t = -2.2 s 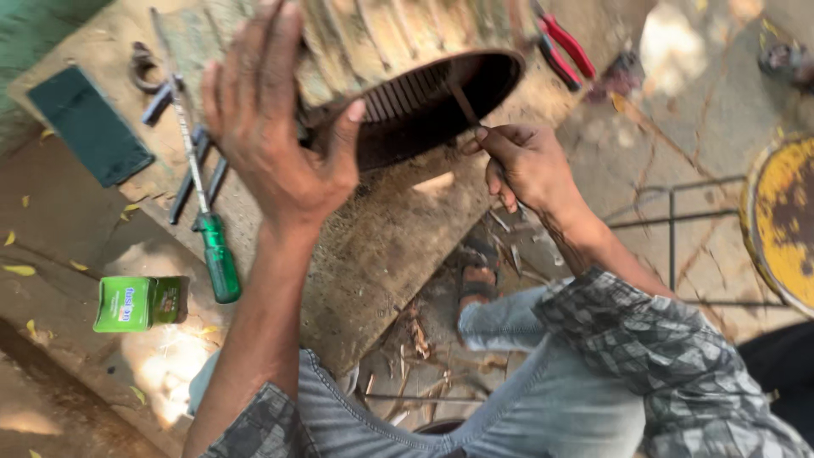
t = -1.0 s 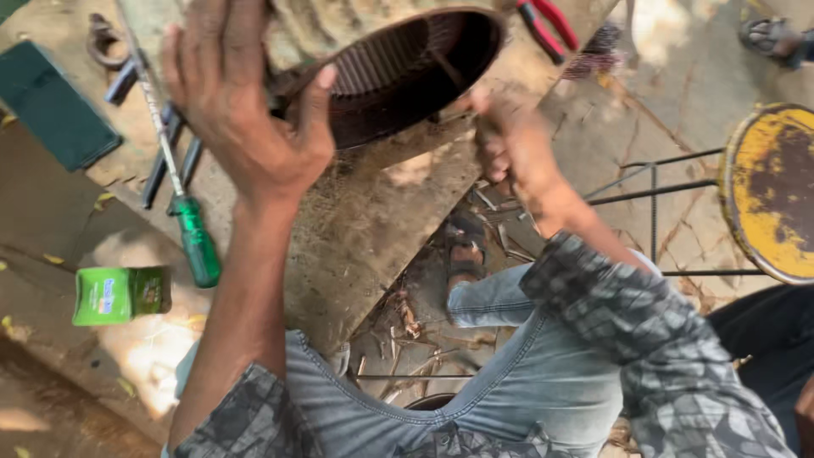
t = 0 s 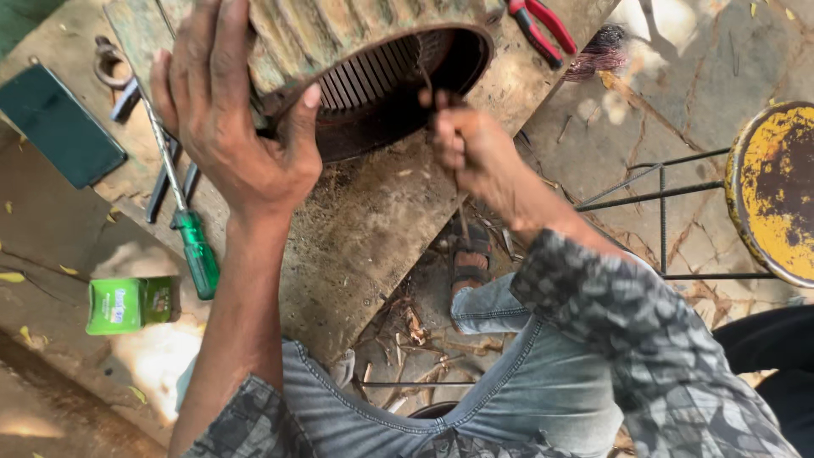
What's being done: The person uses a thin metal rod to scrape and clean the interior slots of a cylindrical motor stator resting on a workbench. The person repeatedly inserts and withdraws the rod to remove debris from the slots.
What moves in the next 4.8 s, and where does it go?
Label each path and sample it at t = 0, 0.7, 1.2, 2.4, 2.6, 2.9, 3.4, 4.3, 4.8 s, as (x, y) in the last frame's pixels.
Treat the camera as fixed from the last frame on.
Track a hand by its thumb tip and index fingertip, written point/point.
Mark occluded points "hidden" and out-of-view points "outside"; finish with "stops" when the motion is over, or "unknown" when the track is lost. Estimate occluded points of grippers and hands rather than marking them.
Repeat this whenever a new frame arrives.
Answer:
thin flat metal rod: (443, 134) (458, 133) (431, 117) (461, 117) (454, 116) (454, 121) (465, 120) (465, 98) (462, 111)
left hand: (317, 94)/(240, 10) (313, 94)/(232, 13) (315, 92)/(241, 18) (316, 89)/(238, 11) (316, 90)/(241, 8) (313, 99)/(240, 15) (316, 99)/(247, 16) (308, 77)/outside (308, 93)/(230, 5)
right hand: (446, 123)/(435, 108) (444, 98)/(434, 112) (422, 114)/(418, 126) (455, 98)/(438, 114) (446, 96)/(433, 115) (444, 112)/(436, 125) (472, 125)/(458, 139) (461, 86)/(453, 110) (450, 91)/(441, 101)

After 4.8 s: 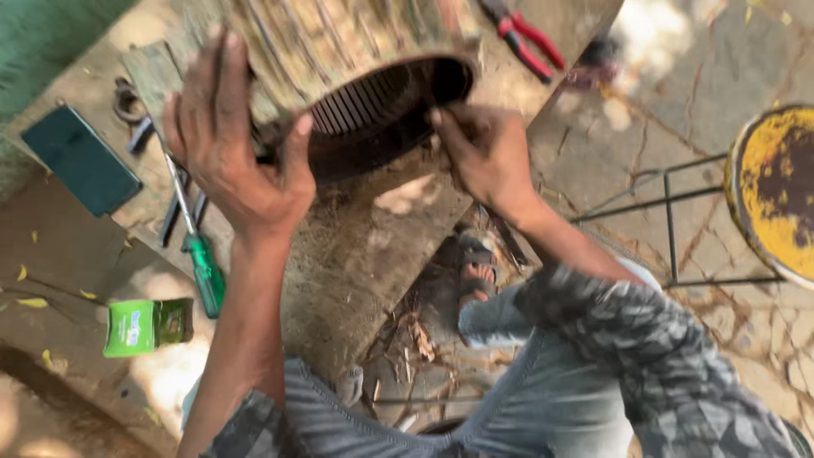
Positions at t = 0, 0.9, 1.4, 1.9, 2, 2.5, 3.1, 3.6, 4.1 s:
thin flat metal rod: (443, 125) (379, 206) (355, 153) (353, 151) (348, 166) (352, 179) (350, 174) (353, 175) (352, 163)
left hand: (285, 118)/(209, 43) (207, 105)/(144, 40) (213, 102)/(191, 41) (217, 92)/(190, 25) (221, 89)/(190, 23) (240, 87)/(205, 43) (245, 74)/(213, 36) (232, 77)/(203, 39) (227, 93)/(206, 48)
right hand: (428, 107)/(422, 117) (385, 213)/(380, 218) (353, 164)/(363, 194) (355, 168)/(363, 188) (355, 175)/(361, 194) (348, 170)/(339, 184) (354, 168)/(338, 180) (353, 161)/(337, 170) (356, 163)/(342, 173)

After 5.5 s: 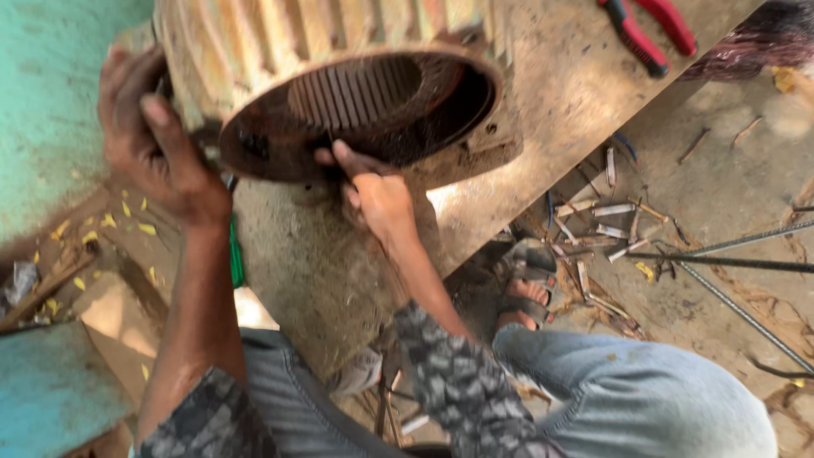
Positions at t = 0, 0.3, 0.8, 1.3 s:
thin flat metal rod: (336, 145) (338, 156) (339, 221) (405, 226)
left hand: (156, 114)/(167, 66) (158, 119)/(168, 68) (152, 131)/(163, 82) (59, 133)/(96, 126)
right hand: (341, 163)/(321, 176) (344, 175)/(333, 196) (346, 230)/(333, 243) (404, 263)/(390, 255)

